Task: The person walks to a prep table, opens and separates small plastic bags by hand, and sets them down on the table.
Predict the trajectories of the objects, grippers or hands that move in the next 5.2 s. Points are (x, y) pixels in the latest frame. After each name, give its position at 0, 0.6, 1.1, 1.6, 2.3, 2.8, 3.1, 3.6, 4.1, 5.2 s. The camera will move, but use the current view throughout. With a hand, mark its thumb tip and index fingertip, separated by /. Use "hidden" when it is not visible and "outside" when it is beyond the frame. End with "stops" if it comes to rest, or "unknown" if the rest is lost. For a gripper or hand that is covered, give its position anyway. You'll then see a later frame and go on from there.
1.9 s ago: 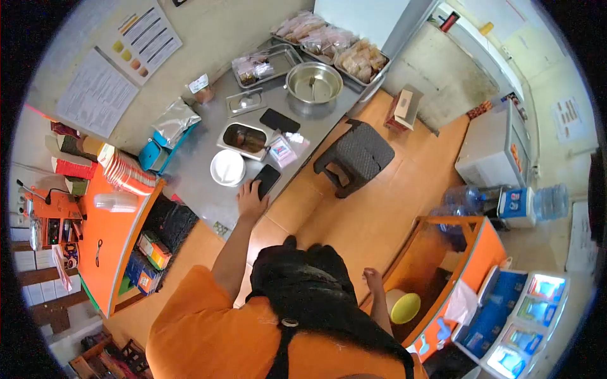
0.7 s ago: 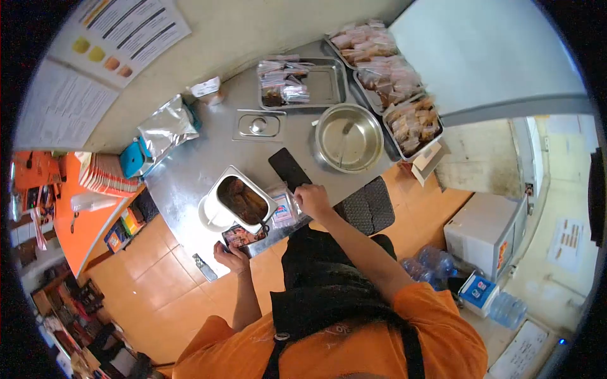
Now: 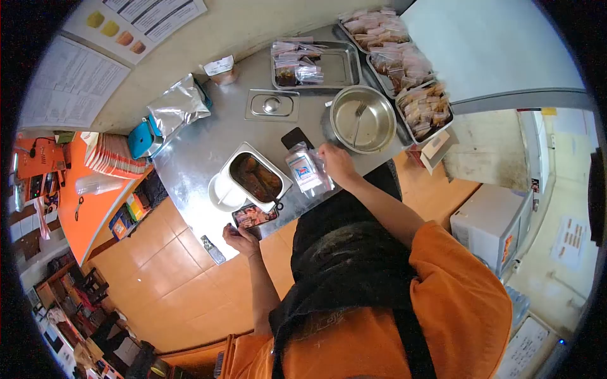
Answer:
round steel bowl with a fork inside: (362, 119) (362, 119) (366, 120) (192, 174) (175, 185) (181, 170) stops
small clear zip bag: hidden hidden hidden hidden hidden (327, 173) (320, 194) (298, 261) (266, 288) (268, 313)
left hand: (239, 226)/(227, 227) (314, 148)/(310, 136) (340, 120)/(334, 123) (174, 220)/(182, 220) (178, 212)/(184, 208) (224, 250)/(212, 244) outside/(276, 371) (289, 272)/(279, 268) (265, 296)/(257, 295) (269, 314)/(271, 307)
right hand: (322, 159)/(322, 152) (407, 136)/(394, 137) (408, 161)/(394, 159) (347, 122)/(346, 121) (314, 160)/(313, 150) (325, 146)/(324, 146) (331, 137)/(328, 134) (300, 251)/(296, 245) (276, 283)/(275, 279) (272, 317)/(272, 310)

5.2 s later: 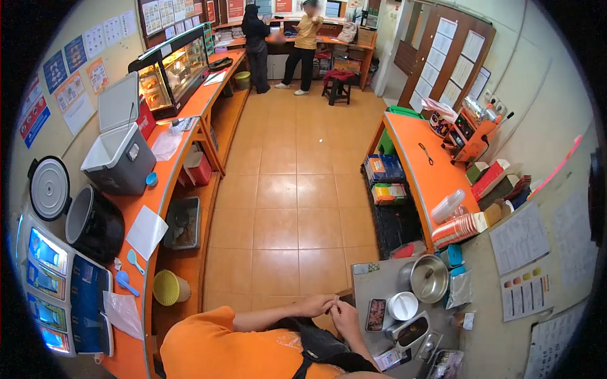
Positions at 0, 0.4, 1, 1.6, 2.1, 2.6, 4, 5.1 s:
small clear zip bag: (335, 301) (351, 291) (359, 287) (364, 299) (347, 317) (356, 320) (364, 346) (397, 289)
left hand: (336, 302)/(334, 304) (349, 293)/(342, 293) (354, 284)/(346, 285) (350, 296)/(346, 300) (348, 306)/(336, 312) (352, 320)/(357, 313) (363, 327)/(365, 327) (394, 278)/(397, 277)
right hand: (334, 305)/(335, 306) (355, 296)/(359, 302) (362, 291)/(365, 291) (382, 296)/(383, 296) (342, 319)/(348, 314) (359, 326)/(363, 326) (385, 342)/(383, 339) (412, 294)/(416, 289)

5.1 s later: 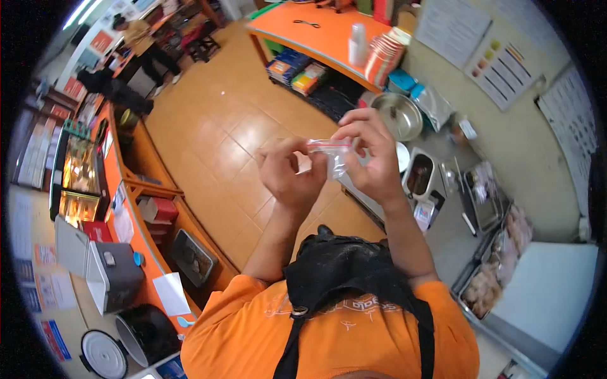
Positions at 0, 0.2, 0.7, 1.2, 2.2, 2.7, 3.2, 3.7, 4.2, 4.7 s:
small clear zip bag: (331, 156) (337, 168) (366, 200) (406, 235) (465, 205) stops
small clear zip bag: hidden hidden hidden hidden (431, 239) (405, 207) (368, 208) (362, 206) (350, 196) (341, 187)
left hand: (312, 150)/(306, 147) (320, 155)/(321, 147) (328, 181)/(340, 187) (376, 231)/(379, 217) (363, 225)/(366, 216) (387, 211)/(386, 202) (367, 201)/(364, 204) (358, 210)/(352, 212) (345, 201)/(338, 205) (344, 182)/(335, 190)
right hand: (338, 151)/(342, 142) (356, 167)/(352, 165) (376, 177)/(372, 186) (401, 233)/(400, 232) (435, 243)/(436, 243) (407, 214)/(413, 207) (368, 207)/(373, 199) (363, 211)/(367, 216) (359, 203)/(364, 207) (352, 198)/(352, 186)

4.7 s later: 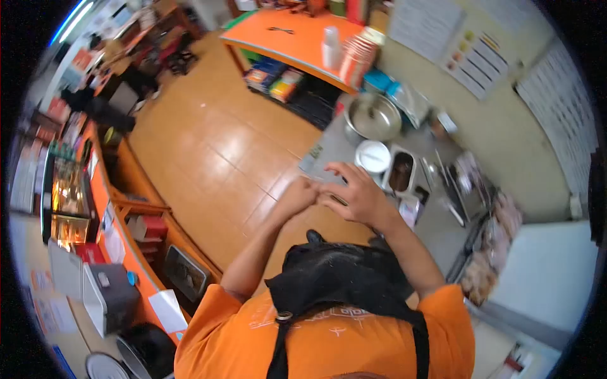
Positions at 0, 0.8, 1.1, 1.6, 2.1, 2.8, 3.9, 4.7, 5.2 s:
small clear zip bag: (320, 192) (366, 234) (362, 224) (358, 215) (367, 200) (356, 198) (371, 226) (371, 223) (366, 214)
left hand: (323, 187)/(315, 196) (355, 216)/(355, 215) (355, 211)/(351, 212) (353, 201)/(350, 200) (355, 187)/(352, 192) (347, 195)/(349, 190) (359, 211)/(359, 214) (364, 225)/(363, 219) (359, 210)/(355, 200)
right hand: (330, 202)/(330, 191) (383, 209)/(375, 213) (373, 210)/(369, 210) (371, 207)/(378, 215) (375, 193)/(383, 204) (374, 190)/(371, 196) (373, 220)/(375, 221) (384, 221)/(378, 225) (376, 217)/(373, 214)

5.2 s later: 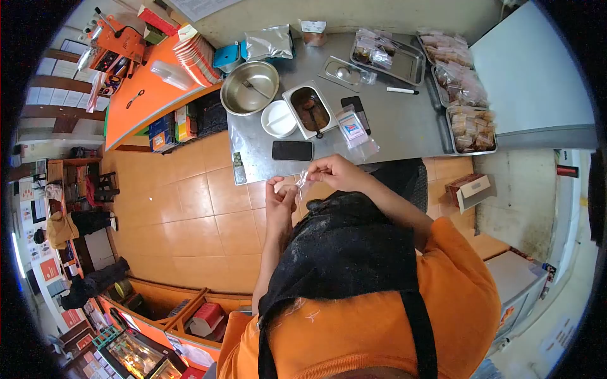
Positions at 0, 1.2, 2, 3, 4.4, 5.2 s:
small clear zip bag: (303, 184) hidden (346, 89) stops
small clear zip bag: hidden hidden (381, 140) (303, 158) (312, 167) (279, 177)
left hand: (294, 187)/(285, 180) (297, 201)/(283, 190) (299, 199)/(288, 188) (304, 177)/(292, 181) (310, 183)/(311, 183) (284, 188)/(280, 192)
right hand: (310, 180)/(307, 180) (379, 92)/(384, 95) (387, 139)/(390, 138) (305, 184)/(308, 172) (314, 185)/(317, 184) (287, 187)/(295, 185)

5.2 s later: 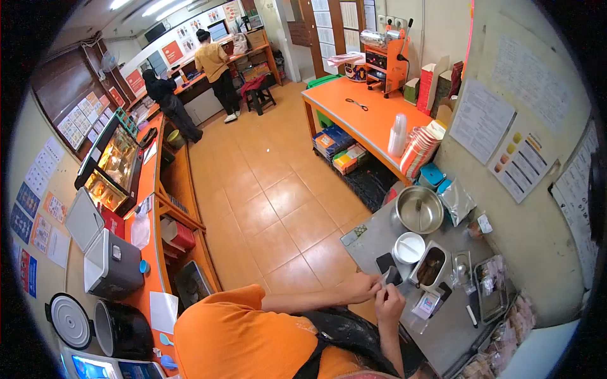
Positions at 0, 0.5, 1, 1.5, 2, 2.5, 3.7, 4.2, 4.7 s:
small clear zip bag: (387, 278) (391, 273) (390, 288) (383, 296) (383, 300) (390, 311) (395, 293) (400, 282) (395, 291)
left hand: (379, 285)/(373, 283) (383, 273)/(376, 279) (382, 286)/(371, 293) (382, 290)/(373, 296) (381, 282)/(376, 285) (385, 290)/(383, 295) (389, 285)/(388, 282) (396, 266)/(395, 267) (398, 280)/(399, 273)
right hand: (384, 287)/(387, 292) (393, 278)/(400, 271) (383, 288)/(397, 275) (380, 297)/(383, 288) (385, 291)/(393, 288) (402, 295)/(400, 293) (402, 287)/(408, 293) (408, 280)/(414, 283) (411, 293)/(410, 292)

